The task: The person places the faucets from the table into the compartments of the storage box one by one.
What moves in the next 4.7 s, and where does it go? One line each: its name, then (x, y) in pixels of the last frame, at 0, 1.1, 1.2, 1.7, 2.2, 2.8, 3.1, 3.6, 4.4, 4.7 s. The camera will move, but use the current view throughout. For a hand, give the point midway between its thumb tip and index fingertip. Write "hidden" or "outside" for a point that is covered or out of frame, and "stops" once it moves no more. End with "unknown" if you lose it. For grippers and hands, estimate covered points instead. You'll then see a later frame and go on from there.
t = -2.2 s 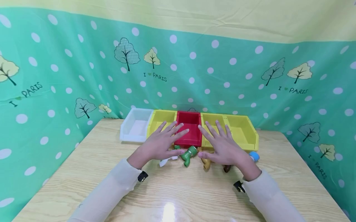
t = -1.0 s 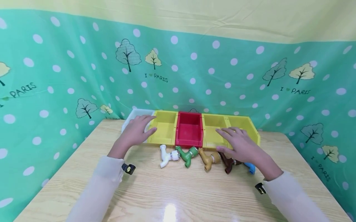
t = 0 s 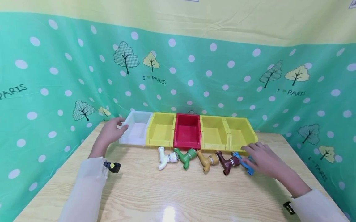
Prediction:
blue faucet: (246, 163) (242, 164) (242, 165) (243, 166) (244, 166) (244, 155) (243, 143) (237, 133) (233, 132) (233, 133)
left hand: (122, 122) (119, 130) stops
right hand: (241, 156) (245, 175) (246, 178) (244, 179) (246, 181) (246, 168) (244, 156) (237, 144) (232, 143) (232, 144)

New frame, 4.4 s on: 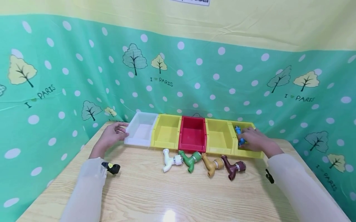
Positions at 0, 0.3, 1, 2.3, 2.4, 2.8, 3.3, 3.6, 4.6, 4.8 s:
right hand: (238, 148) (238, 148) (235, 144) (236, 159) (234, 162) (230, 175) (229, 177) (227, 178) (228, 183) (229, 181)

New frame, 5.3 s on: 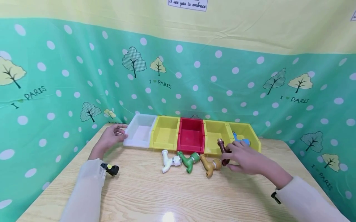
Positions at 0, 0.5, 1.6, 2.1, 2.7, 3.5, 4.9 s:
dark brown faucet: (224, 152) (218, 139) (213, 134) (211, 135) (211, 138) (212, 138) (216, 139)
right hand: (223, 165) (217, 151) (211, 145) (210, 145) (209, 147) (210, 143) (206, 159)

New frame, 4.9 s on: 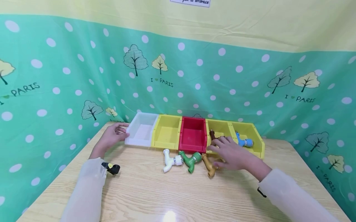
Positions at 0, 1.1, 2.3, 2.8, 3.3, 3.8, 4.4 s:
tan orange faucet: (210, 165) (209, 167) (209, 167) (206, 160) (197, 142) (191, 132) (189, 131)
right hand: (208, 159) (206, 176) (206, 179) (204, 170) (194, 155) (186, 143) (183, 139)

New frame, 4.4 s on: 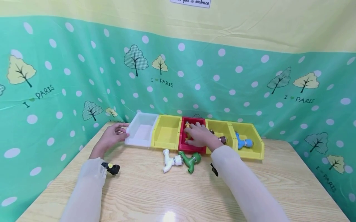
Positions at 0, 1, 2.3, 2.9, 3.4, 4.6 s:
right hand: (183, 139) (184, 141) (195, 137) (219, 140) (242, 137) (263, 146)

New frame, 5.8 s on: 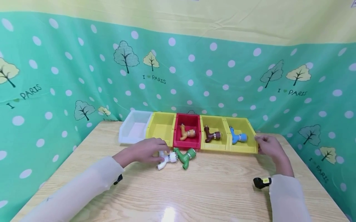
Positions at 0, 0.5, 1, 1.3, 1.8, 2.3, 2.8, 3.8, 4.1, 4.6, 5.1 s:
white faucet: (167, 158) (169, 158) (170, 158) (168, 157) (165, 143) (164, 130) (164, 126) (166, 127) stops
left hand: (164, 159) (165, 166) (163, 168) (162, 167) (158, 152) (157, 141) (158, 135) (161, 136) stops

